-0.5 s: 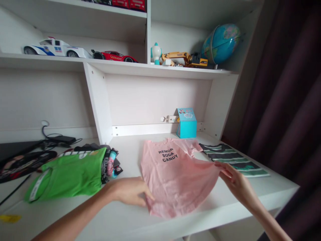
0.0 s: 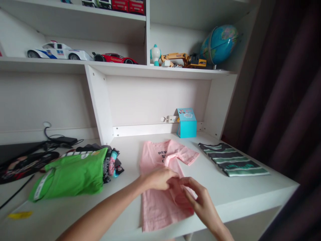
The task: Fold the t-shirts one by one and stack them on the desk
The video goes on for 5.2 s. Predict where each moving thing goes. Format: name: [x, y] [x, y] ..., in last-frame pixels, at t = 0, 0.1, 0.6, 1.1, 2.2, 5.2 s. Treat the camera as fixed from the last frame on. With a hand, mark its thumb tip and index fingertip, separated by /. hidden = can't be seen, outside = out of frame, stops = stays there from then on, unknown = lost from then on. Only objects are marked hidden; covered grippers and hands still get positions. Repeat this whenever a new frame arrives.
pink t-shirt with black lettering: [163, 187] [164, 186] [165, 186] [152, 187] [171, 172] [183, 175]
left hand: [170, 184]/[176, 187] [166, 183]/[170, 187] [165, 154]/[163, 156] [114, 121]/[114, 119] [142, 188]/[147, 189] [157, 154]/[157, 148]
right hand: [182, 187]/[178, 188] [183, 196]/[181, 187] [192, 188]/[190, 189] [206, 205]/[211, 209] [209, 170]/[204, 170] unknown

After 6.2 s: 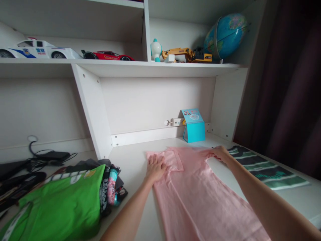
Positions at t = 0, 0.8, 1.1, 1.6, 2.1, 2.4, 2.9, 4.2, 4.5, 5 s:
pink t-shirt with black lettering: [197, 193] [185, 199] [191, 204] [186, 193] [179, 186] [178, 189] [178, 187] [188, 199] [186, 202] [184, 198]
left hand: [166, 165]/[164, 157] [154, 158]/[151, 152] [154, 161]/[153, 154] [156, 160]/[153, 153] [158, 161]/[153, 153] [158, 160]/[154, 153] [158, 161]/[154, 153] [157, 161]/[155, 154] [156, 161]/[154, 156] [178, 158]/[171, 152]
right hand: [208, 146]/[210, 146] [178, 201]/[172, 185] outside/[218, 229] [184, 153]/[185, 156] [174, 148]/[177, 150] [173, 147]/[176, 151] [176, 149]/[178, 149] [184, 162]/[183, 155] [222, 233]/[208, 202] outside/[216, 213]

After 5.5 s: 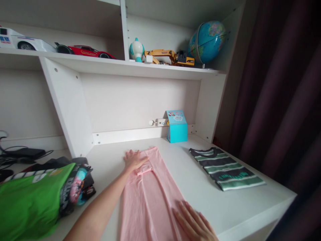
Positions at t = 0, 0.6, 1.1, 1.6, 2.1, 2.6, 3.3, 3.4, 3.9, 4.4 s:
pink t-shirt with black lettering: [149, 195] [152, 203] [152, 205] [153, 199] [153, 194] [154, 194] [149, 157] [154, 199] [155, 192] [155, 199]
left hand: [148, 158]/[139, 151] [160, 199]/[154, 178] outside unknown
right hand: outside/[176, 213] outside/[175, 213] outside/[176, 224] unknown

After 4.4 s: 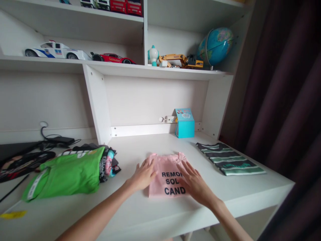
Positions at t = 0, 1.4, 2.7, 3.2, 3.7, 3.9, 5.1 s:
pink t-shirt with black lettering: [168, 176] [217, 158] [229, 158] [226, 160] stops
green t-shirt with beer mug print: [65, 175] [65, 175] [65, 175] [65, 175] [65, 175] [65, 175] [74, 171]
left hand: [156, 172]/[156, 162] [199, 155]/[198, 143] [212, 158]/[211, 151] [183, 172]/[190, 174] [165, 172]/[170, 173] [163, 173]/[167, 173] [162, 173]/[167, 175]
right hand: [177, 180]/[175, 168] [233, 148]/[228, 145] [219, 155]/[217, 149] unknown

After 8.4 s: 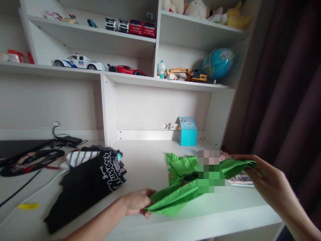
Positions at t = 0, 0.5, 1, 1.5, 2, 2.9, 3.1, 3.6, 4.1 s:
green t-shirt with beer mug print: [191, 182] [207, 152] [174, 141] [176, 180] [174, 180] [174, 180] [174, 180] [175, 174] [175, 176]
left hand: [158, 209]/[161, 206] [134, 122]/[136, 122] [139, 107]/[136, 110] [146, 198]/[149, 198] [162, 164]/[161, 158] [161, 164]/[158, 157] [161, 164]/[157, 157] [148, 155]/[143, 154] [137, 153]/[134, 149]

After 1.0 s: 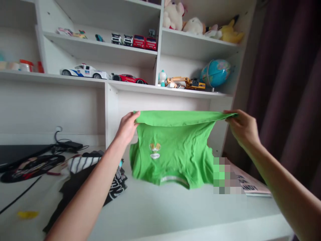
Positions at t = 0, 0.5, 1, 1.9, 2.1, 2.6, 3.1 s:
green t-shirt with beer mug print: [176, 147] [177, 187] [176, 186] [176, 186] [176, 186] [176, 180] [176, 182]
left hand: [142, 115]/[139, 117] [147, 205]/[150, 206] [163, 170]/[162, 164] [162, 170]/[158, 163] [162, 170]/[158, 163] [149, 160]/[144, 159] [138, 158]/[135, 154]

